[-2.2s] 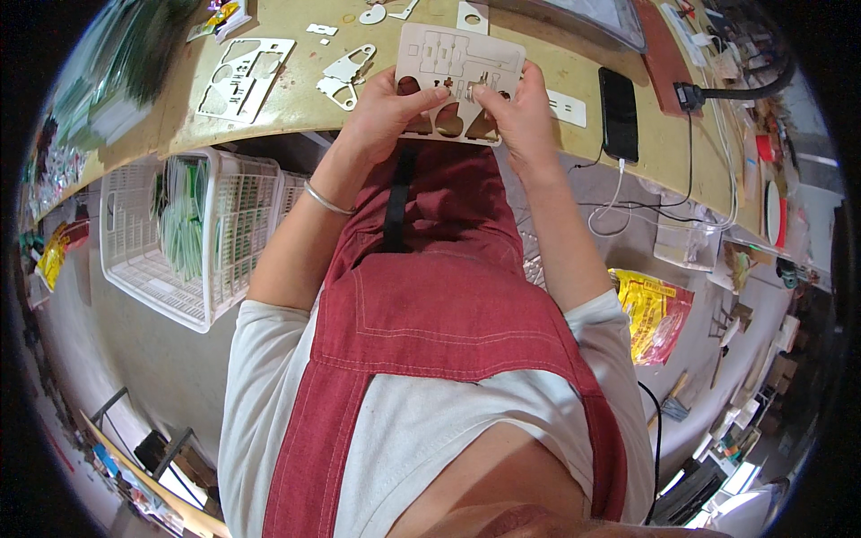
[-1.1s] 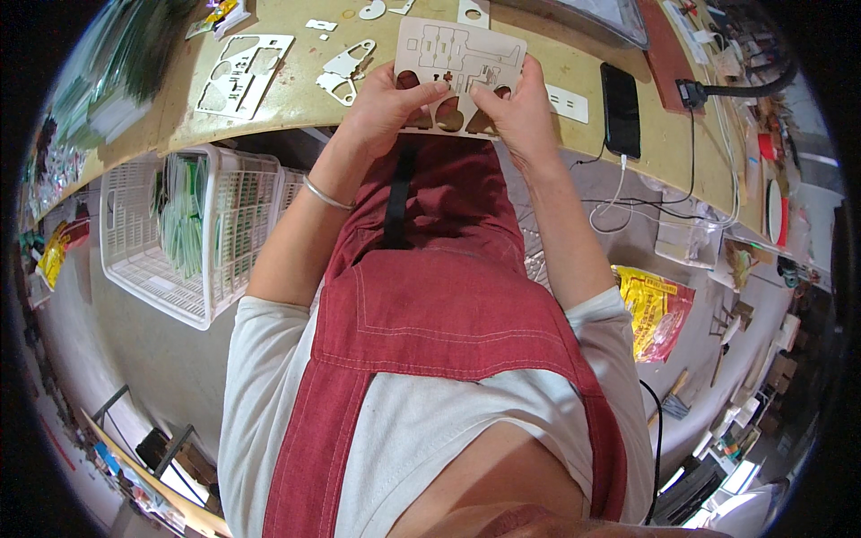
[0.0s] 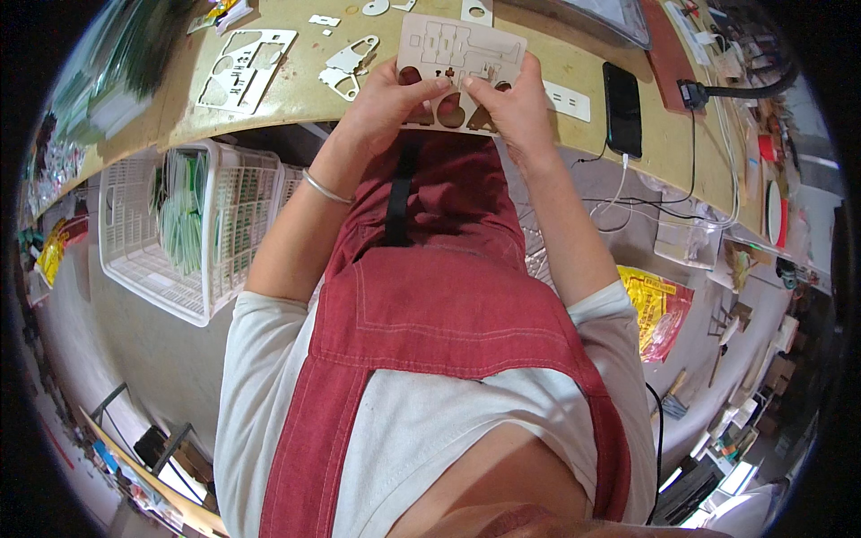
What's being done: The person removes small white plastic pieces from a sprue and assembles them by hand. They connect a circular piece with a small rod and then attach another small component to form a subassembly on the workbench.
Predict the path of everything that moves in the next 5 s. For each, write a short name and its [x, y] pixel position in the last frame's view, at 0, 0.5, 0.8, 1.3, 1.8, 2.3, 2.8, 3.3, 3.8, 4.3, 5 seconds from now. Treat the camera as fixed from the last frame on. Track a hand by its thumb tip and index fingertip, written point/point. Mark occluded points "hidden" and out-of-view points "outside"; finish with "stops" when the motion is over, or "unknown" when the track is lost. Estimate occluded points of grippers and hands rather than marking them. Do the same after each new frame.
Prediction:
right hand: [467, 81]/[498, 59] [465, 82]/[497, 58] [466, 81]/[496, 57] [467, 80]/[498, 52] [464, 84]/[496, 53] [464, 86]/[496, 56] [462, 81]/[493, 55] [493, 74]/[491, 56] [507, 63]/[502, 55] [503, 65]/[497, 57] [505, 72]/[497, 65]

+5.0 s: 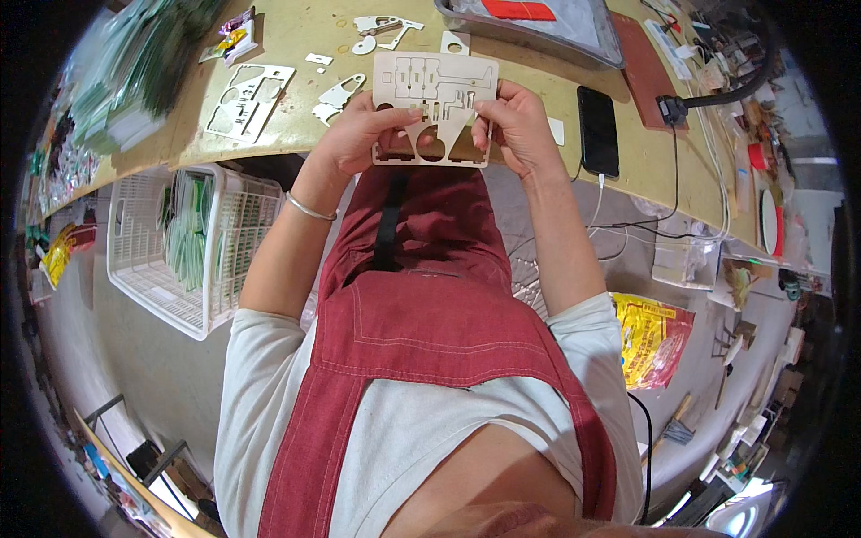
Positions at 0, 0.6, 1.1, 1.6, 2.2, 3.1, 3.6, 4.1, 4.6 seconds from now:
white laser-cut parts sheet: [433, 109] [434, 111] [432, 113] [433, 115] [430, 117] [442, 117] [441, 116] [401, 110] [402, 118]
left hand: [417, 113]/[426, 98] [418, 115]/[426, 101] [418, 119]/[423, 106] [424, 122]/[428, 107] [411, 108]/[420, 95] [414, 119]/[430, 109] [415, 116]/[428, 107] [384, 114]/[392, 101] [388, 130]/[390, 113]
right hand: [477, 102]/[470, 96] [477, 106]/[467, 97] [472, 107]/[461, 100] [460, 111]/[461, 99] [473, 112]/[465, 96] [469, 119]/[471, 111] [468, 120]/[470, 111] [457, 130]/[455, 118] [448, 105]/[440, 90]

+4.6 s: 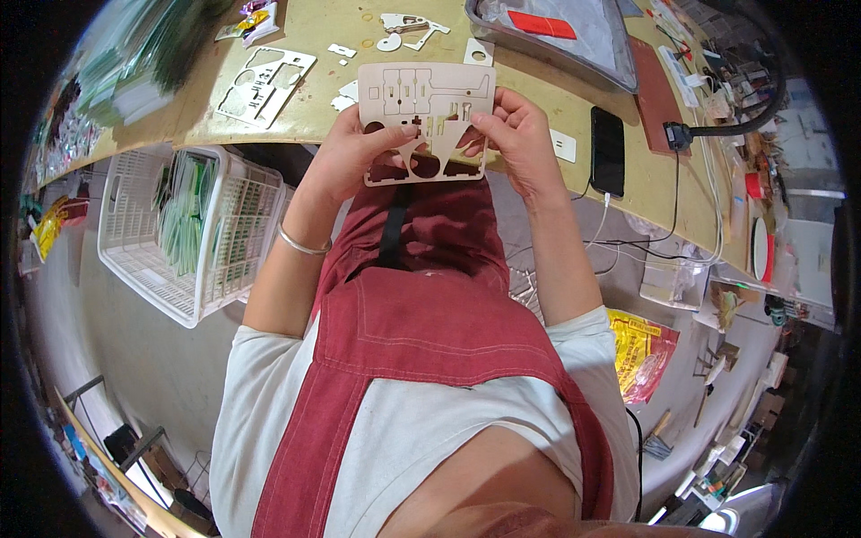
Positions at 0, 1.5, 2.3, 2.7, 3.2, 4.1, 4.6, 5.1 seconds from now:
white laser-cut parts sheet: [426, 120] [428, 125] [431, 123] [425, 116] [264, 57] [265, 78] stops
white triangular bracket piece: [350, 90] [350, 90] [350, 90] [350, 90] [350, 90] [365, 85] [366, 80] [363, 86]
small white connector piece: hidden hidden hidden hidden [510, 125] hidden hidden [493, 146]
left hand: [413, 130]/[414, 113] [416, 133]/[416, 117] [423, 132]/[422, 115] [405, 118]/[414, 108] [242, 65]/[248, 64] [351, 101]/[348, 82] [412, 120]/[407, 109] [366, 98]/[361, 83]
right hand: [474, 112]/[466, 96] [474, 123]/[465, 108] [471, 108]/[465, 94] [493, 93]/[469, 89] [515, 116]/[507, 110] [490, 146]/[490, 138] [489, 148]/[490, 139] [489, 151]/[496, 134]

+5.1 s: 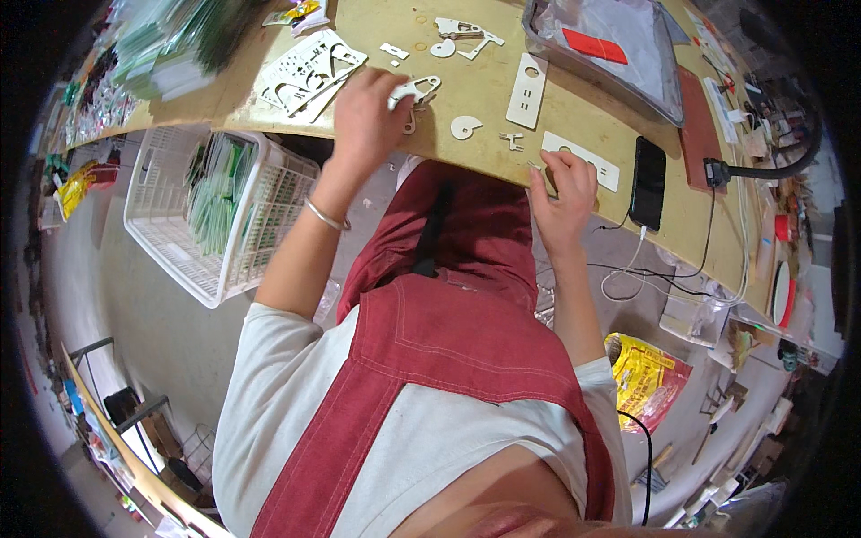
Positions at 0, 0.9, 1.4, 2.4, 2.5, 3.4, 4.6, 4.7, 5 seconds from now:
white triangular bracket piece: [414, 91] [430, 105] [492, 165] [483, 213] [483, 209] [482, 184] [461, 173] [463, 174] [478, 183]
white round cam disc: [465, 128] [468, 126] [510, 148] [499, 178] [497, 176] [492, 153] [494, 153] [496, 150] [506, 147]
left hand: [415, 103]/[411, 87] [435, 126]/[424, 99] [466, 159]/[462, 145] [470, 198]/[474, 166] [471, 197]/[476, 164] [472, 168]/[476, 144] [468, 150]/[479, 144] [467, 149]/[477, 143] [476, 161]/[476, 146]
right hand: [533, 171]/[542, 155] [474, 124]/[477, 117] [522, 143]/[519, 128] [522, 171]/[516, 151] [521, 169]/[515, 150] [499, 156]/[507, 133] [498, 158]/[494, 133] [500, 157]/[497, 132] [516, 144]/[509, 126]

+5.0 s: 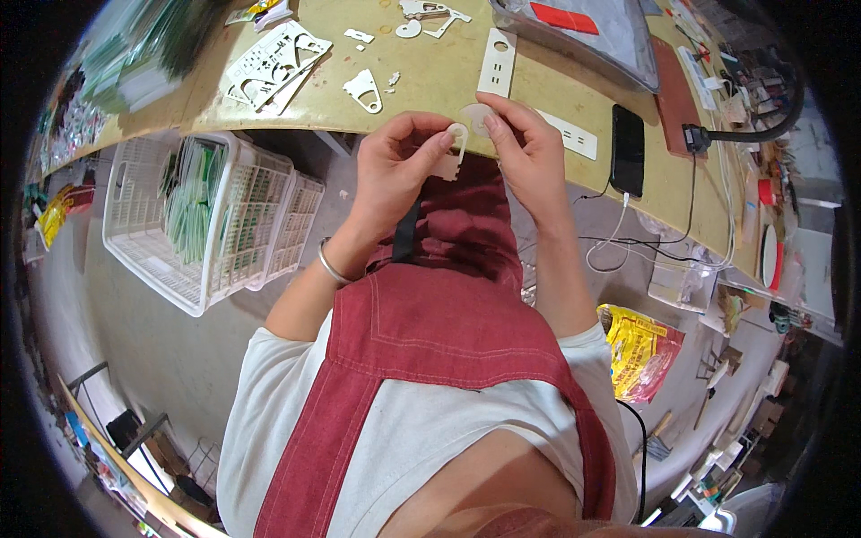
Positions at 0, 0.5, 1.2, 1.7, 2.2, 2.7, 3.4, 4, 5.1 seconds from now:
white triangular bracket piece: [451, 152] [460, 150] [455, 157] [452, 161] [450, 164] [419, 162] [410, 156] [407, 152] [394, 160]
white round cam disc: [478, 118] [464, 126] [478, 116] [458, 130] [455, 131] [429, 130] [412, 123] stops
small white forked connector: [482, 112] [482, 112] [482, 112] [482, 112] [482, 112] [482, 112] [482, 112] [487, 100] [430, 134]
left hand: [448, 137]/[448, 123] [458, 135]/[450, 115] [456, 138]/[447, 113] [453, 139]/[453, 116] [451, 138]/[450, 119] [423, 134]/[427, 121] [406, 131]/[410, 113] [402, 127]/[418, 108] [390, 133]/[431, 108]
right hand: [488, 117]/[480, 100] [485, 124]/[472, 104] [496, 110]/[491, 90] [475, 126]/[472, 112] [469, 127]/[469, 114] [517, 127]/[516, 117] [495, 130]/[499, 119] [492, 124]/[490, 109] [450, 153]/[451, 145]

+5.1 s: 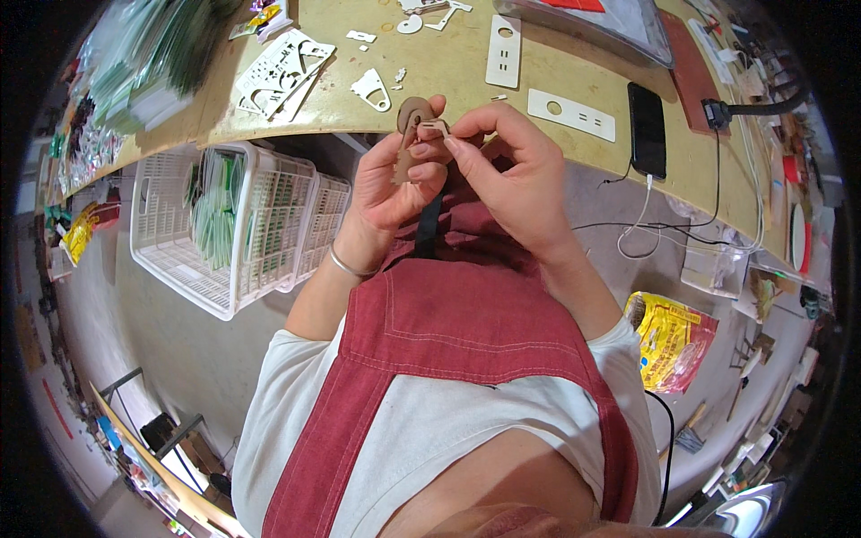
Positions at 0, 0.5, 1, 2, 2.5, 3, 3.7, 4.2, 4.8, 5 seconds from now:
white triangular bracket piece: [405, 156] [420, 163] [441, 166] [454, 172] [455, 163] [451, 160] [452, 154] stops
white round cam disc: [414, 117] [425, 124] [443, 128] [463, 133] [448, 135] stops
small white forked connector: [437, 126] [442, 131] [459, 136] stops
left hand: [397, 129]/[437, 101] [414, 131]/[443, 103] [432, 133]/[451, 111] [452, 134]/[459, 116] [435, 137]/[460, 112] [439, 138]/[460, 109] [440, 134]/[453, 101] [439, 136]/[455, 109] [440, 130]/[458, 105] [439, 126]/[458, 103]
right hand: [458, 145]/[459, 136] [459, 147]/[460, 136] [473, 145]/[469, 135] [489, 149]/[483, 137] [474, 153]/[473, 143] stops

